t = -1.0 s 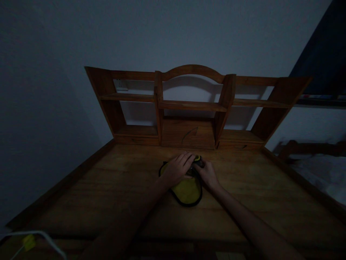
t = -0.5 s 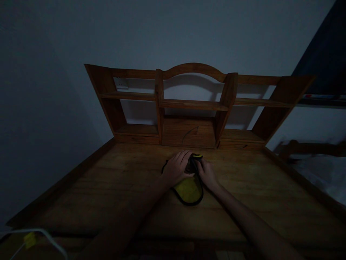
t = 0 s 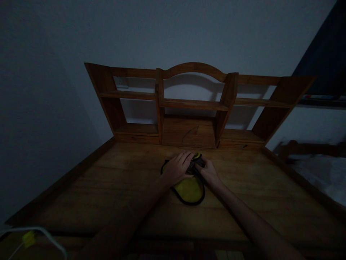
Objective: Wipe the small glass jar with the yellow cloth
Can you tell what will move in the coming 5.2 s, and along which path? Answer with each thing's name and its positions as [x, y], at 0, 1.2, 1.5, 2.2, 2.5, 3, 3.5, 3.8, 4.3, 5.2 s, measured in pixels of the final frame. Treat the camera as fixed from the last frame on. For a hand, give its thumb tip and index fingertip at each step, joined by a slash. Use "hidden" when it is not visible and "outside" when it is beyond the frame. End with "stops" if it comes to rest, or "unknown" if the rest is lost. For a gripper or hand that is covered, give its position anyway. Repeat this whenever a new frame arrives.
small glass jar: [190, 168] [189, 166] [188, 164] [189, 164] [189, 164] [190, 166] [189, 165] [189, 164] [187, 159] [190, 162]
left hand: [195, 176]/[195, 154] [195, 175]/[193, 154] [195, 172]/[191, 152] [196, 174]/[191, 151] [196, 175]/[192, 152] [198, 178]/[194, 154] [197, 176]/[193, 153] [196, 174]/[191, 151] [194, 169]/[185, 148] [196, 172]/[192, 150]
right hand: [194, 164]/[193, 158] [197, 162]/[197, 165] [197, 160]/[195, 162] [197, 158]/[191, 160] [197, 156]/[190, 158] [197, 156]/[192, 157] [198, 156]/[193, 157] [198, 156]/[193, 156] [196, 160]/[192, 156] [198, 157]/[195, 156]

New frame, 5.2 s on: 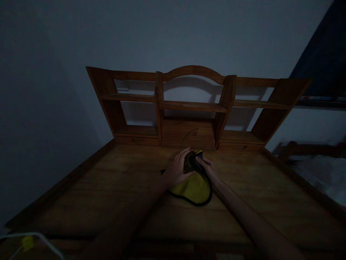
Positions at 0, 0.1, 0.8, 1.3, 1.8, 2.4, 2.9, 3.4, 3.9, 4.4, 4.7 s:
small glass jar: [189, 163] [189, 164] [191, 169] [191, 169] [191, 170] [192, 170] [191, 171] [191, 169] [188, 163] [189, 163] [192, 168]
left hand: [196, 173]/[192, 151] [196, 176]/[193, 152] [196, 180]/[195, 155] [194, 178]/[194, 155] [194, 180]/[194, 155] [197, 180]/[194, 156] [196, 181]/[195, 156] [195, 180]/[195, 155] [193, 171]/[191, 151] [191, 169]/[191, 152] [196, 177]/[196, 155]
right hand: [197, 158]/[194, 158] [196, 159]/[194, 158] [194, 164]/[193, 158] [194, 163]/[193, 158] [195, 164]/[194, 158] [194, 165]/[192, 160] [194, 165]/[192, 159] [196, 161]/[191, 157] [196, 159]/[192, 153] [194, 164]/[191, 155] [194, 164]/[191, 156]

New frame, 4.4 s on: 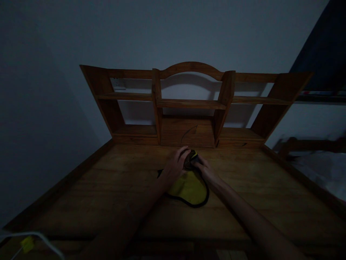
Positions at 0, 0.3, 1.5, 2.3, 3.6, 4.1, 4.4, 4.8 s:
small glass jar: [188, 161] [191, 166] [189, 163] [189, 163] [186, 159] [184, 156] [185, 155] [183, 153]
left hand: [191, 168]/[190, 150] [195, 175]/[195, 153] [194, 171]/[192, 151] [194, 171]/[191, 150] [195, 168]/[183, 147] [193, 164]/[179, 145] [193, 162]/[181, 145] [189, 158]/[179, 144]
right hand: [193, 162]/[190, 154] [193, 163]/[190, 155] [194, 160]/[191, 153] [197, 161]/[193, 164] [197, 162]/[194, 162] [195, 161]/[194, 161] [195, 160]/[195, 159] [194, 161]/[193, 158]

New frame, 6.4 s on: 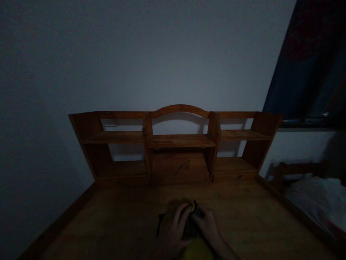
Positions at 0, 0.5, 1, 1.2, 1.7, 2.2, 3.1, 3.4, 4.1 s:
small glass jar: [188, 225] [190, 225] [189, 220] [190, 219] [187, 224] [187, 225] [186, 223] [179, 213] [182, 220]
yellow cloth with dark edging: [196, 243] [191, 255] [187, 259] [190, 257] [189, 246] [190, 242] [195, 257] [192, 254] [194, 252]
left hand: [190, 238]/[191, 208] [183, 224]/[193, 211] [184, 223]/[193, 206] [193, 233]/[192, 202] [195, 242]/[190, 204] [194, 245]/[190, 206] [193, 236]/[187, 204] [188, 224]/[180, 198] [190, 232]/[184, 202]
right hand: [193, 214]/[190, 210] [190, 211]/[188, 213] [189, 210]/[183, 209] [191, 207]/[187, 207] [191, 214]/[190, 200] [193, 219]/[190, 203] [191, 216]/[187, 205] [193, 210]/[187, 202] [190, 210]/[185, 205]

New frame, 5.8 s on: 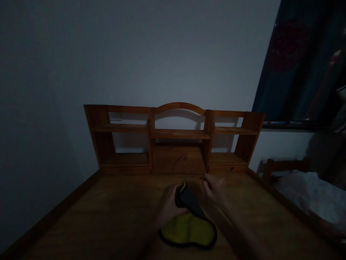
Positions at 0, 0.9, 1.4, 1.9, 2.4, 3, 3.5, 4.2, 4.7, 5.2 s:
small glass jar: [180, 198] [186, 205] [184, 201] [185, 203] [181, 198] [181, 196] [182, 200] [183, 203] [182, 202] [184, 205]
yellow cloth with dark edging: [189, 224] [191, 228] [187, 229] [189, 227] [186, 229] [185, 226] [186, 227] [185, 231] [182, 233] [183, 237]
left hand: [189, 210]/[184, 186] [191, 212]/[191, 189] [186, 208]/[187, 185] [190, 209]/[189, 188] [186, 204]/[183, 183] [186, 203]/[183, 182] [188, 206]/[186, 184] [190, 214]/[189, 188] [187, 211]/[187, 187] [187, 212]/[189, 189]
right hand: [205, 184]/[200, 184] [192, 196]/[188, 191] [188, 196]/[184, 185] [191, 194]/[188, 193] [187, 196]/[184, 191] [188, 191]/[187, 182] [188, 194]/[186, 183] [189, 195]/[186, 185] [188, 194]/[184, 189] [187, 198]/[183, 194]

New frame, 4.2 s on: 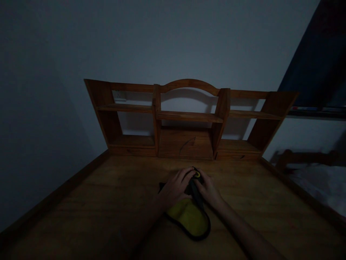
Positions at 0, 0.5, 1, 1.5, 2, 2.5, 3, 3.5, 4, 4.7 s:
yellow cloth with dark edging: [190, 212] [187, 213] [188, 216] [184, 212] [184, 208] [184, 205] [184, 206] [185, 208] [184, 216] [185, 218]
left hand: [196, 196]/[196, 172] [193, 194]/[194, 171] [193, 194]/[196, 173] [189, 192]/[194, 171] [188, 187]/[197, 175] [187, 188]/[196, 172] [187, 190]/[193, 173] [189, 191]/[191, 170] [191, 191]/[190, 169] [194, 195]/[196, 173]
right hand: [195, 179]/[192, 168] [195, 178]/[191, 172] [193, 181]/[189, 177] [196, 180]/[194, 181] unknown

